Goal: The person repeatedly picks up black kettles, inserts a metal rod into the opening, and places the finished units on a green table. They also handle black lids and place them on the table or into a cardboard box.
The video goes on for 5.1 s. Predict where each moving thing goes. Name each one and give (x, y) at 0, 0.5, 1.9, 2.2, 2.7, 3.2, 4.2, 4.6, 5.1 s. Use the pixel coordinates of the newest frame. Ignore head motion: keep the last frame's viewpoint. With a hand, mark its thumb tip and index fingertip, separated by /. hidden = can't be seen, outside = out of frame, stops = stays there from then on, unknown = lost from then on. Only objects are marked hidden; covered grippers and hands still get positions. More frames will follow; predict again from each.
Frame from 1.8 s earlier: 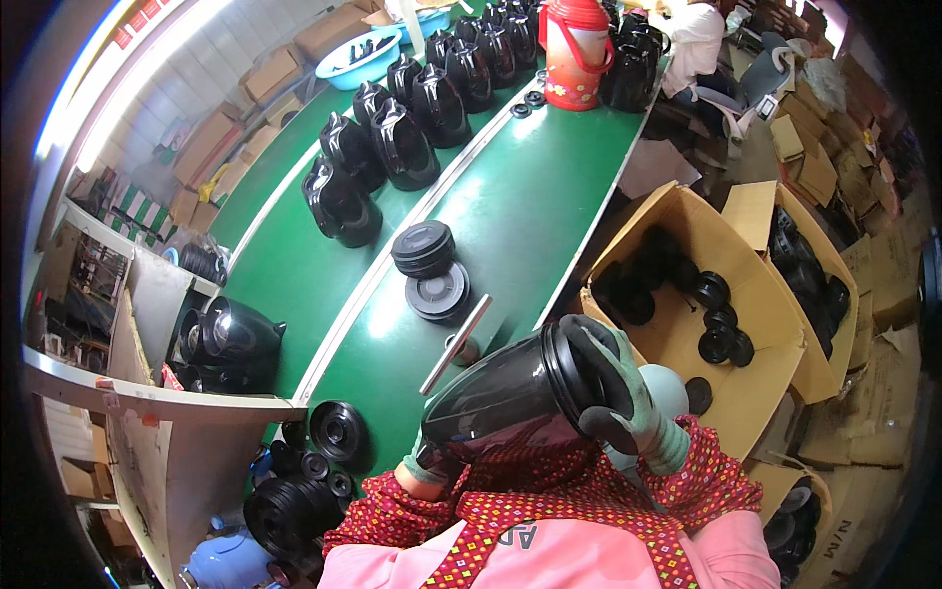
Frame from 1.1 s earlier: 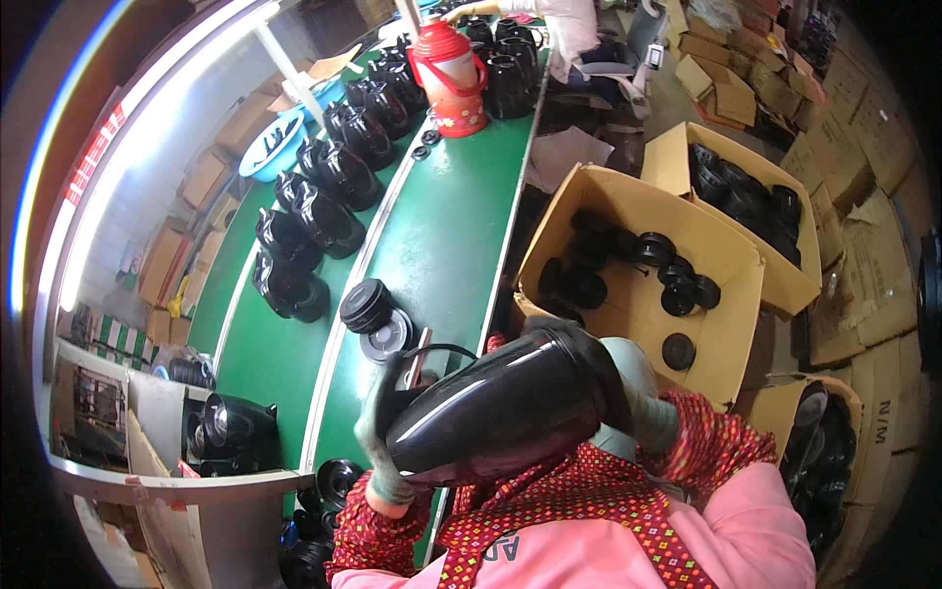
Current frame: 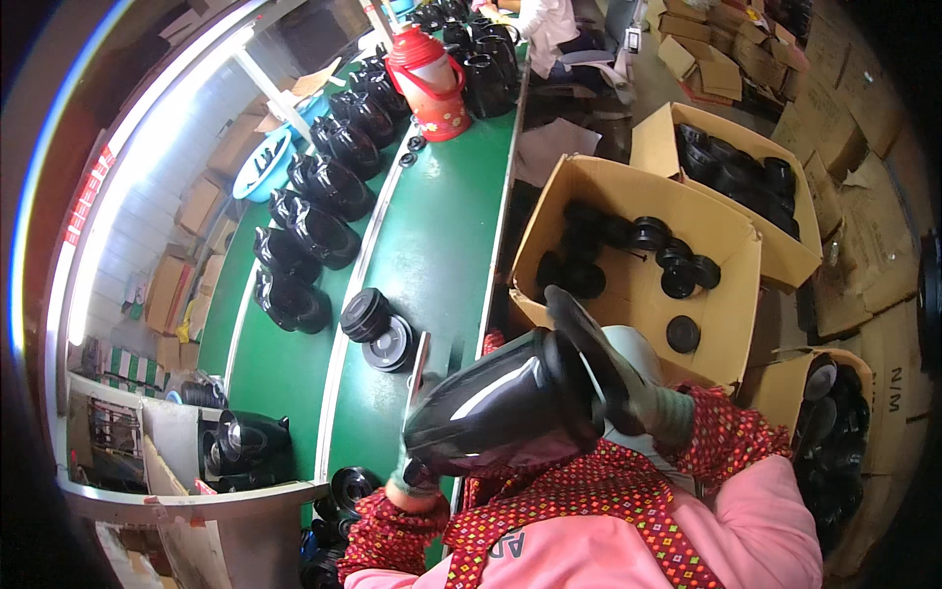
glossy black kettle: (497, 408) (537, 389) hidden (546, 361) stops
metal T-handle wrench: (421, 374) (421, 374) hidden (565, 319) (561, 321) (587, 326) (584, 311) (555, 323) (565, 322)
round black lid: (574, 386) (604, 348) hidden (550, 329) stops
left hand: (460, 397)/(461, 368) (491, 411)/(488, 389) (602, 381)/(619, 318) (644, 354)/(640, 311) (646, 374)/(655, 323) (573, 351)/(556, 292) (563, 357)/(572, 325) (636, 342)/(635, 304) (636, 389)/(643, 360)
right hand: (571, 397)/(539, 318) (597, 333)/(575, 300) (565, 320)/(548, 325) (577, 330)/(558, 333) (567, 351)/(541, 345) (579, 363)/(564, 328) (545, 272)/(531, 287) (508, 329)/(503, 346) (551, 339)/(545, 333)

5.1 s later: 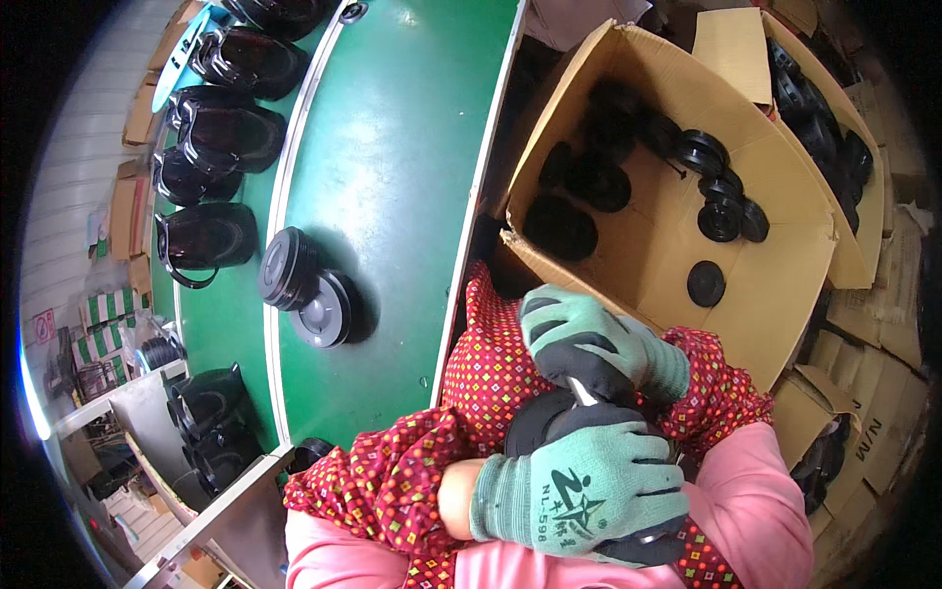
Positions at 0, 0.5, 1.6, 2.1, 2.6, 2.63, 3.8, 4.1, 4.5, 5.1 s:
glossy black kettle: (539, 427) (539, 427) (225, 364) (191, 263) (185, 254) stops
glossy black kettle: (210, 401) (210, 401) (210, 401) (210, 401) (205, 389) (205, 391) (335, 438) (346, 436) (354, 414) (378, 480)
metal T-handle wrench: (583, 393) (544, 425) (337, 395) (361, 397) stops
round black lid: (281, 265) (281, 265) (281, 265) (281, 265) (281, 265) (281, 265) (281, 265) (298, 250) (374, 226) (425, 487)
stack of black lids: (291, 269) (291, 269) (291, 269) (291, 269) (291, 269) (291, 269) (291, 269) (306, 258) (376, 239) (400, 298)
left hand: (645, 547)/(673, 501) (539, 405)/(566, 352) (250, 408)/(250, 381) (193, 266)/(194, 275) (221, 374)/(198, 387) (220, 375)/(199, 386) (331, 433)/(331, 360) (334, 441)/(339, 380) (343, 426)/(354, 369) (404, 463)/(416, 391)
right hand: (553, 391)/(545, 367) (626, 368)/(587, 287) (409, 330)/(401, 309) (438, 398)/(417, 374) (433, 395)/(415, 374) (430, 394)/(413, 372) (329, 391)/(328, 367) (289, 273)/(281, 224) (364, 265)/(361, 199) (437, 525)/(371, 428)

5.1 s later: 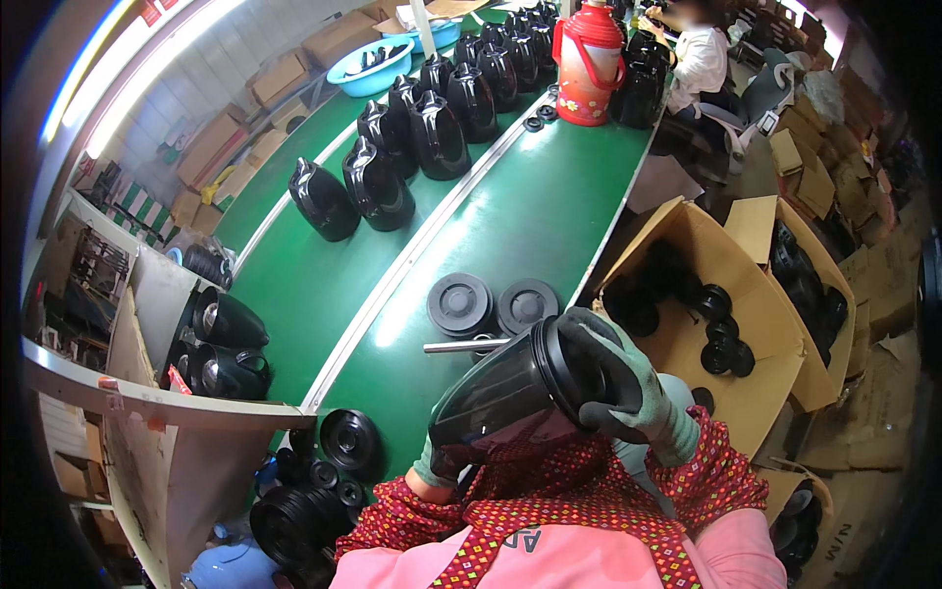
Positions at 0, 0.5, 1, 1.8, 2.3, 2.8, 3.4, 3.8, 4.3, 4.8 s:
glossy black kettle: (512, 398) (627, 424) (659, 440) (673, 466) (638, 505) (659, 478) (668, 487) (679, 498) (656, 494) (658, 437)
round black lid: (592, 368) (673, 387) (685, 409) (668, 415) (645, 507) (669, 441) (682, 450) (684, 449) (693, 486) (705, 426)
left hand: (513, 412)/(525, 371) (544, 415)/(488, 340) (555, 415)/(537, 356) (511, 410)/(501, 360) (582, 454)/(598, 425) (537, 418)/(532, 365) (542, 414)/(551, 376) (535, 436)/(546, 407) (575, 417)/(605, 415) (582, 420)/(585, 368)
right hand: (575, 421)/(569, 320) (674, 399)/(658, 330) (659, 436)/(672, 357) (693, 411)/(663, 348) (615, 552)/(616, 505) (665, 473)/(686, 389) (695, 431)/(669, 372) (695, 431)/(672, 360) (649, 540)/(688, 470) (706, 403)/(683, 367)

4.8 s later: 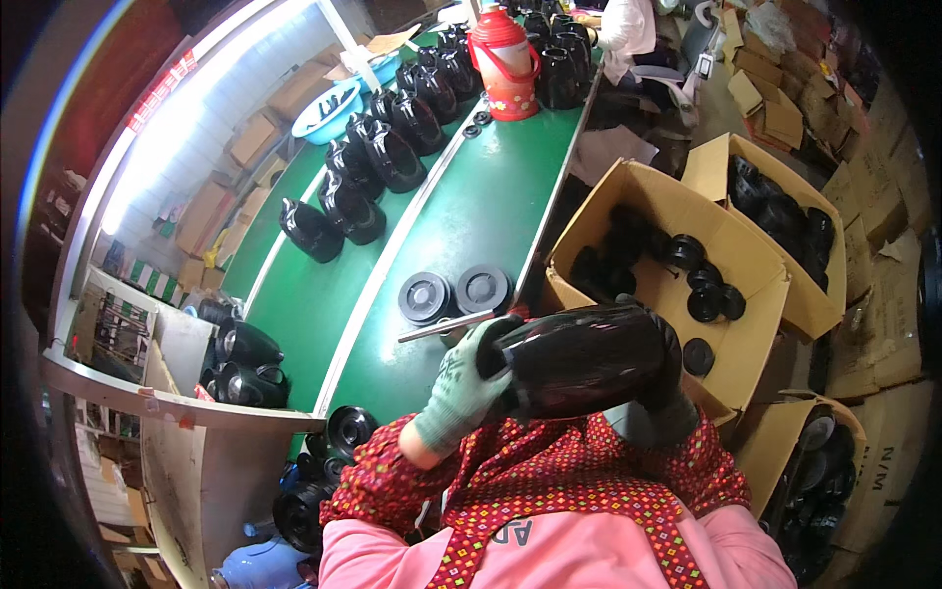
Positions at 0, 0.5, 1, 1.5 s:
glossy black kettle: (581, 361) (601, 356) (596, 394) (585, 382)
round black lid: (667, 358) (635, 351) (604, 345) (588, 352)
left hand: (519, 363)/(513, 317) (578, 420)/(567, 347) (517, 430)/(523, 407) (419, 363)/(426, 330)
right hand: (657, 334)/(630, 306) (659, 322)/(632, 305) (591, 347)/(574, 331) (577, 333)/(559, 322)

